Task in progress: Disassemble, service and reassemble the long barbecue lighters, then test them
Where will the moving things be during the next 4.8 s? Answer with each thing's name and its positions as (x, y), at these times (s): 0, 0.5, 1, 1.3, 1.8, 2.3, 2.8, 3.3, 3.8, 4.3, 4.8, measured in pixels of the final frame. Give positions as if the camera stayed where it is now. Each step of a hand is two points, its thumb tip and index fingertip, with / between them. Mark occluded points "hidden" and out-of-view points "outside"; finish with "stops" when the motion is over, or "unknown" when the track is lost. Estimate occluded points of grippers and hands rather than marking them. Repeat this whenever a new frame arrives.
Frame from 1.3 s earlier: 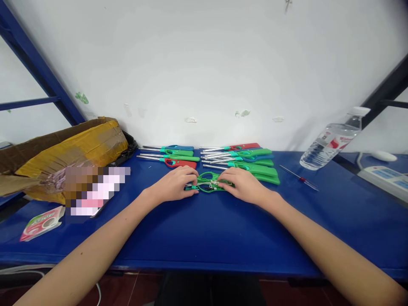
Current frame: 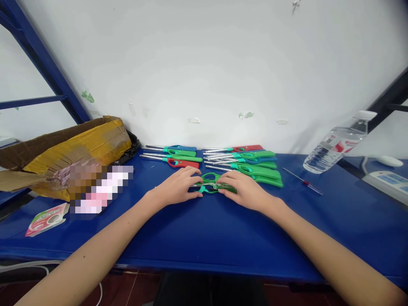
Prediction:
left hand: (202, 195)/(203, 184) (193, 190)/(195, 185) (190, 181)/(194, 182) (191, 181)/(195, 181) (194, 184)/(196, 183) (196, 182)/(199, 178) (197, 184)/(200, 183) (198, 184)/(202, 185) (200, 184)/(202, 185) (200, 184)/(202, 186) (207, 188)/(210, 183)
right hand: (221, 191)/(216, 186) (221, 189)/(215, 189) (221, 188)/(217, 188) (221, 189)/(217, 189) (222, 189)/(218, 187) (226, 186)/(223, 186) (225, 183)/(224, 183) (225, 184)/(223, 182) (225, 184)/(221, 184) (225, 182)/(221, 181) (225, 181)/(219, 179)

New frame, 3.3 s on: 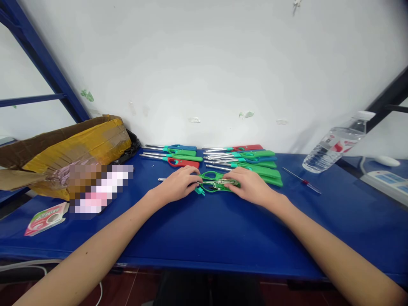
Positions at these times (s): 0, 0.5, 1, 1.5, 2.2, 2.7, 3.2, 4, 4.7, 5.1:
left hand: (198, 183)/(202, 184) (200, 184)/(202, 185) (200, 184)/(202, 185) (207, 187)/(210, 182) (212, 197)/(215, 192) (213, 195)/(216, 189) (213, 195)/(218, 188) (205, 186)/(207, 180) (205, 191)/(204, 186) (206, 191)/(204, 186)
right hand: (225, 184)/(223, 182) (225, 184)/(221, 183) (225, 182)/(220, 180) (225, 181)/(219, 178) (227, 178)/(222, 181) (225, 190)/(224, 186) (226, 186)/(228, 187) (227, 182)/(227, 182) (228, 185)/(230, 187) (228, 186)/(228, 188)

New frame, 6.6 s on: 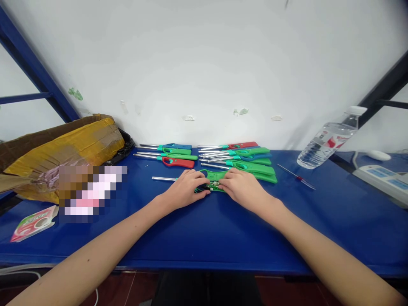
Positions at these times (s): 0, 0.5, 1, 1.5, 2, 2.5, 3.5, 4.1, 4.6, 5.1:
left hand: (209, 192)/(210, 187) (209, 193)/(212, 187) (209, 193)/(213, 188) (209, 192)/(213, 188) (209, 191)/(215, 187) (209, 191)/(214, 187) (209, 191)/(214, 188) (208, 192)/(216, 185) (206, 192)/(210, 179) (198, 187)/(198, 178)
right hand: (220, 185)/(225, 188) (224, 185)/(225, 188) (223, 186)/(222, 188) (224, 186)/(222, 187) (223, 184)/(220, 185) (222, 184)/(220, 184) (222, 186)/(222, 189) (221, 187)/(220, 189) (222, 186)/(220, 184) (218, 192)/(215, 189)

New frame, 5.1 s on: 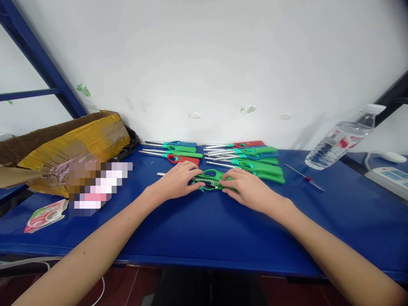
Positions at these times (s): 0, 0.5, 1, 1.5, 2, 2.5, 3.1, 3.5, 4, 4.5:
small teal lighter trigger: (202, 189) (202, 189) (202, 189) (199, 187) (198, 186) (207, 179) (205, 178) (205, 180) (201, 176) (204, 180)
left hand: (203, 185)/(203, 176) (205, 186)/(205, 177) (207, 193)/(207, 180) (207, 196)/(209, 183) (200, 189)/(200, 188) (204, 182)/(214, 173) (205, 182)/(212, 175) (207, 186)/(210, 178) (201, 180)/(205, 174) (204, 185)/(209, 179)
right hand: (224, 190)/(220, 188) (227, 188)/(223, 187) (223, 187)/(220, 184) (220, 189)/(216, 188) (220, 187)/(215, 187) (220, 184)/(217, 185) (220, 186)/(216, 186) (220, 184)/(217, 185) stops

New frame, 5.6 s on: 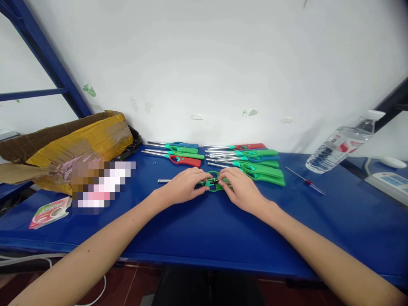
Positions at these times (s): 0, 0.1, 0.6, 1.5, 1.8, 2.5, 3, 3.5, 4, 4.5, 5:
left hand: (208, 188)/(213, 180) (209, 188)/(214, 180) (214, 189)/(217, 183) (213, 194)/(212, 182) (211, 189)/(212, 185) (206, 180)/(210, 179) (207, 179)/(211, 180) (210, 187)/(212, 182) stops

